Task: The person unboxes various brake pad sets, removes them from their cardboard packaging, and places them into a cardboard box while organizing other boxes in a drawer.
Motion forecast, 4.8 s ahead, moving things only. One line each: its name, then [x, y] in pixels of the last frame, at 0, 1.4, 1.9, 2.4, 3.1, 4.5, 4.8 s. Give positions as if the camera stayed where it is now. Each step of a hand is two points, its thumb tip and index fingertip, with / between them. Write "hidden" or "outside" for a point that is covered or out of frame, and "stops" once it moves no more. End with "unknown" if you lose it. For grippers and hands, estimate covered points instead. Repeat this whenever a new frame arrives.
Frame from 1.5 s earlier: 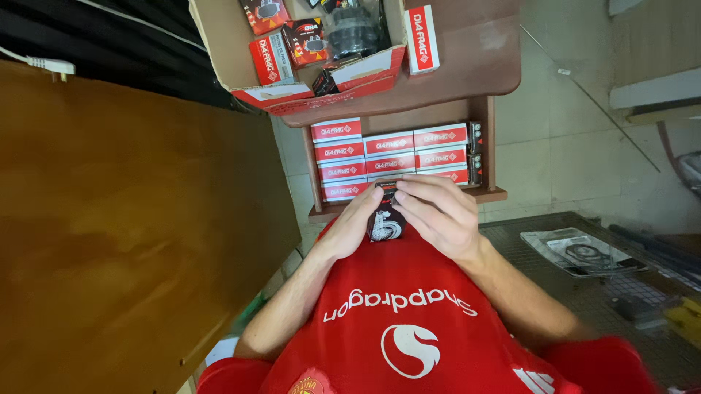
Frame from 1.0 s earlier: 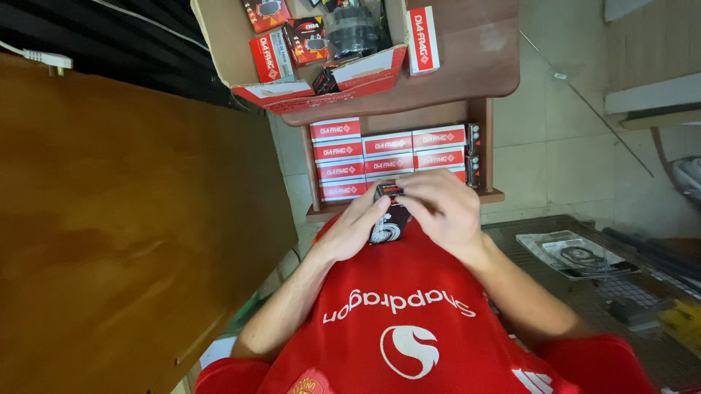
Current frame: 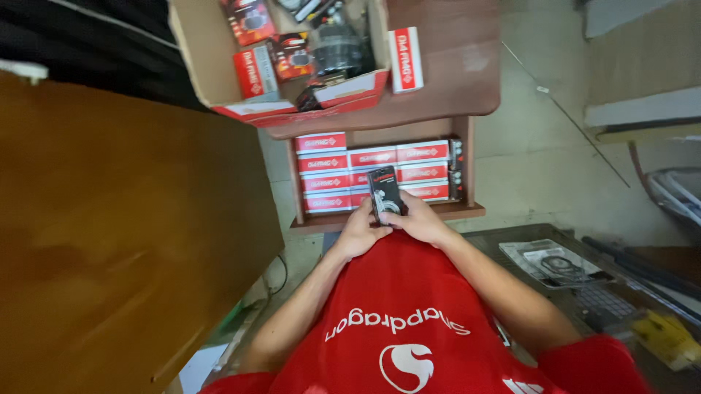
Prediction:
black brake pad box with wheel picture: [386, 196] [367, 188] [372, 186] [377, 186] [376, 146] [350, 149] [350, 149]
left hand: [391, 231]/[384, 203] [338, 172]/[369, 179] [362, 171]/[356, 167] [367, 186]/[364, 169] [358, 201]/[356, 192] [328, 214]/[331, 208] [326, 211]/[329, 204]
right hand: [380, 214]/[386, 202] [373, 211]/[371, 173] [376, 206]/[382, 166] [395, 193]/[394, 174] [393, 152]/[391, 140] [346, 189]/[337, 176] [301, 132]/[303, 118]

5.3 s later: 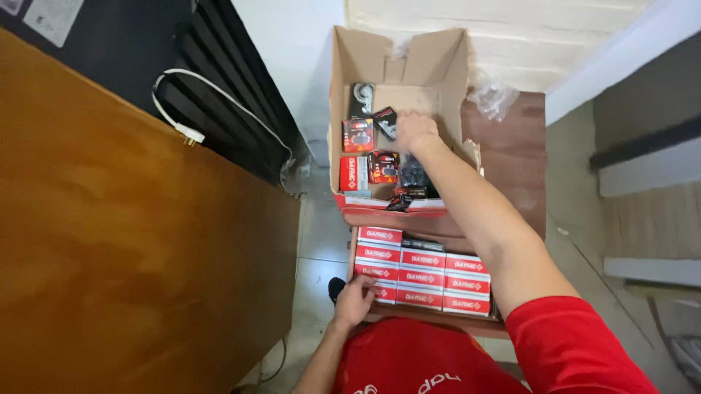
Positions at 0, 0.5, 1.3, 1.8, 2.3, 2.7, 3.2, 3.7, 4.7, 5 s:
black brake pad box with wheel picture: [390, 124] [422, 138] [434, 251] [433, 251] [448, 266] [453, 284] [454, 298] [447, 297] [455, 282] [457, 281]
left hand: [373, 291]/[376, 283] [414, 271]/[415, 265] [464, 260]/[463, 236] [385, 226]/[425, 228] [420, 269]/[448, 302] [421, 281]/[448, 339] [429, 291]/[473, 319] [440, 314]/[458, 289] [436, 281]/[478, 291] [441, 268]/[486, 284]
right hand: [388, 147]/[399, 119] [432, 149]/[452, 134] [475, 269]/[443, 250] [452, 285]/[501, 252] [441, 287]/[477, 262] [446, 288]/[493, 263] [485, 274]/[492, 269] [475, 258]/[481, 261] [472, 260]/[485, 239] [462, 263]/[463, 245]

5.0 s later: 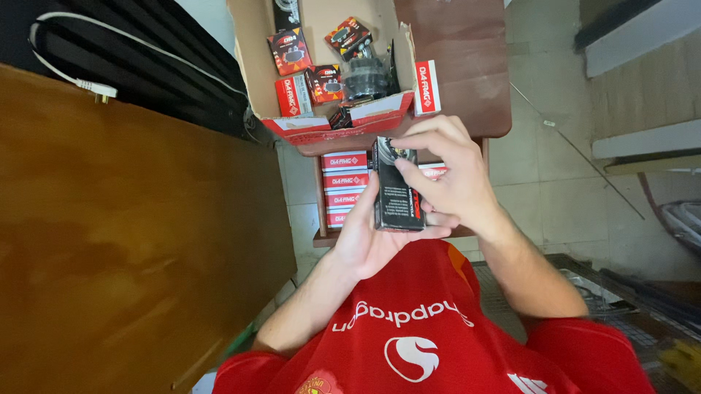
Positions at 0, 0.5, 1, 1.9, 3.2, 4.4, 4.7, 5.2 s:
black brake pad box with wheel picture: [399, 184] [404, 184] [403, 196] [392, 223] [392, 210] [405, 202] [401, 209] [399, 204]
left hand: [377, 174]/[426, 179] [366, 172]/[425, 188] [392, 180]/[430, 196] [407, 249]/[414, 196] [374, 182]/[419, 191] [418, 232]/[421, 221] [419, 234]/[426, 223] [386, 200]/[413, 207]
right hand: [396, 163]/[394, 143] [392, 161]/[379, 163] [399, 182]/[392, 157] [413, 201]/[408, 195] [397, 224]/[392, 174] [404, 200]/[403, 166] [412, 190]/[412, 178] [406, 169]/[408, 162]

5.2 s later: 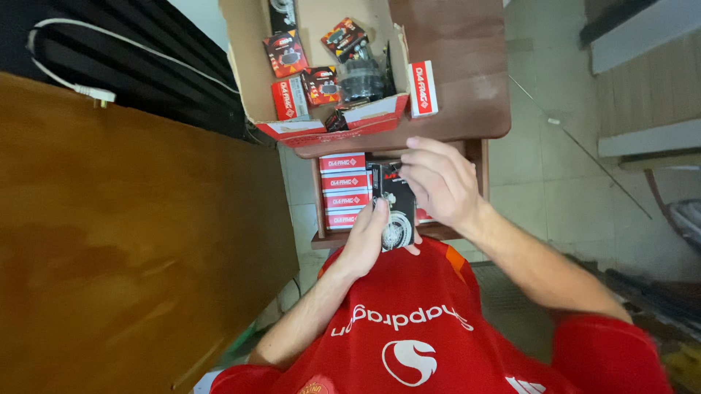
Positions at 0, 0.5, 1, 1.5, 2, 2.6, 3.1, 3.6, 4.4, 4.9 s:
black brake pad box with wheel picture: [394, 207] [394, 205] [409, 205] [423, 201] [448, 206] [439, 222] [408, 238] [394, 231] [384, 233] [378, 228]
dark metal brake pad set: hidden hidden hidden hidden hidden hidden hidden hidden [404, 244] [415, 230]
left hand: [382, 202]/[410, 209] [388, 206]/[412, 212] [405, 204]/[429, 204] [423, 187]/[431, 179] [453, 206]/[449, 197] [446, 245]/[424, 230] [415, 258]/[401, 193] [395, 246]/[393, 222] [387, 248]/[386, 222] [390, 246]/[393, 218]
right hand: [399, 172]/[402, 166] [399, 183]/[400, 157] [410, 201]/[413, 198] [429, 203]/[432, 203] [469, 187]/[465, 187] [457, 197]/[445, 219] [413, 215]/[414, 209] [409, 222]/[411, 207] [394, 254]/[395, 233] [423, 242]/[419, 213]

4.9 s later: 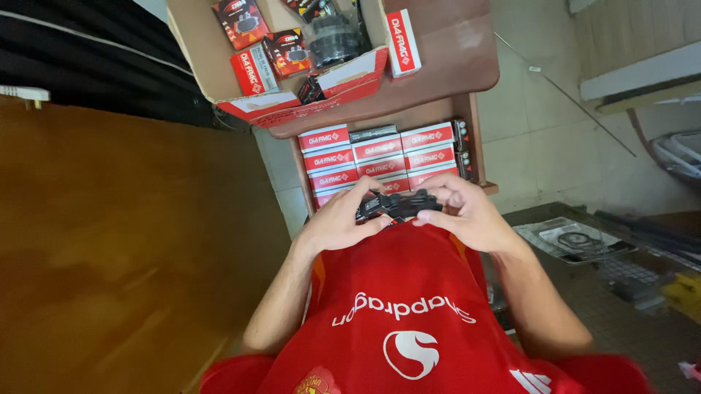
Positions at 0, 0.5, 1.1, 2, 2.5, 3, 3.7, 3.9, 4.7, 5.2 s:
black brake pad box with wheel picture: [371, 208] [372, 208] [390, 202] [395, 214] [397, 209] [400, 211] [396, 216] stops
dark metal brake pad set: [412, 205] [409, 196] [441, 206] hidden hidden hidden hidden hidden hidden hidden
left hand: [387, 225]/[386, 195] [385, 220]/[385, 191] [401, 219]/[397, 185] [396, 202]/[394, 177] [406, 204]/[388, 181] [414, 205]/[405, 190] [400, 209]/[391, 191] [401, 208]/[392, 189] [400, 220]/[393, 185] [401, 222]/[395, 189]
right hand: [421, 217]/[414, 185] [430, 201]/[419, 170] [417, 210]/[412, 184] [403, 219]/[405, 195] [411, 190]/[419, 178] [424, 176]/[427, 168] [414, 196]/[408, 189] [404, 197]/[408, 182] [404, 195]/[400, 190] [406, 192]/[409, 188]

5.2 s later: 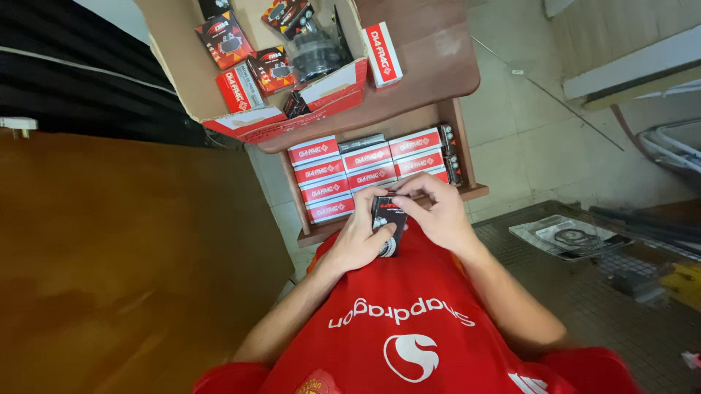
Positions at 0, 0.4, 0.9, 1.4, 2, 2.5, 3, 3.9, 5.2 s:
black brake pad box with wheel picture: [388, 224] [380, 221] [377, 214] [375, 213] [396, 166] [409, 132] [397, 132] [398, 136] [407, 128]
left hand: [393, 228]/[385, 197] [385, 219]/[381, 193] [377, 209]/[377, 183] [377, 206]/[377, 182] [389, 181]/[377, 157] [368, 209]/[369, 201] stops
right hand: [395, 199]/[398, 194] [385, 203]/[388, 197] [384, 195]/[374, 185] [379, 193]/[371, 186] [403, 176]/[399, 159] [427, 133]/[417, 122] [387, 141]/[391, 130] [396, 146]/[393, 133] [429, 192]/[415, 191]

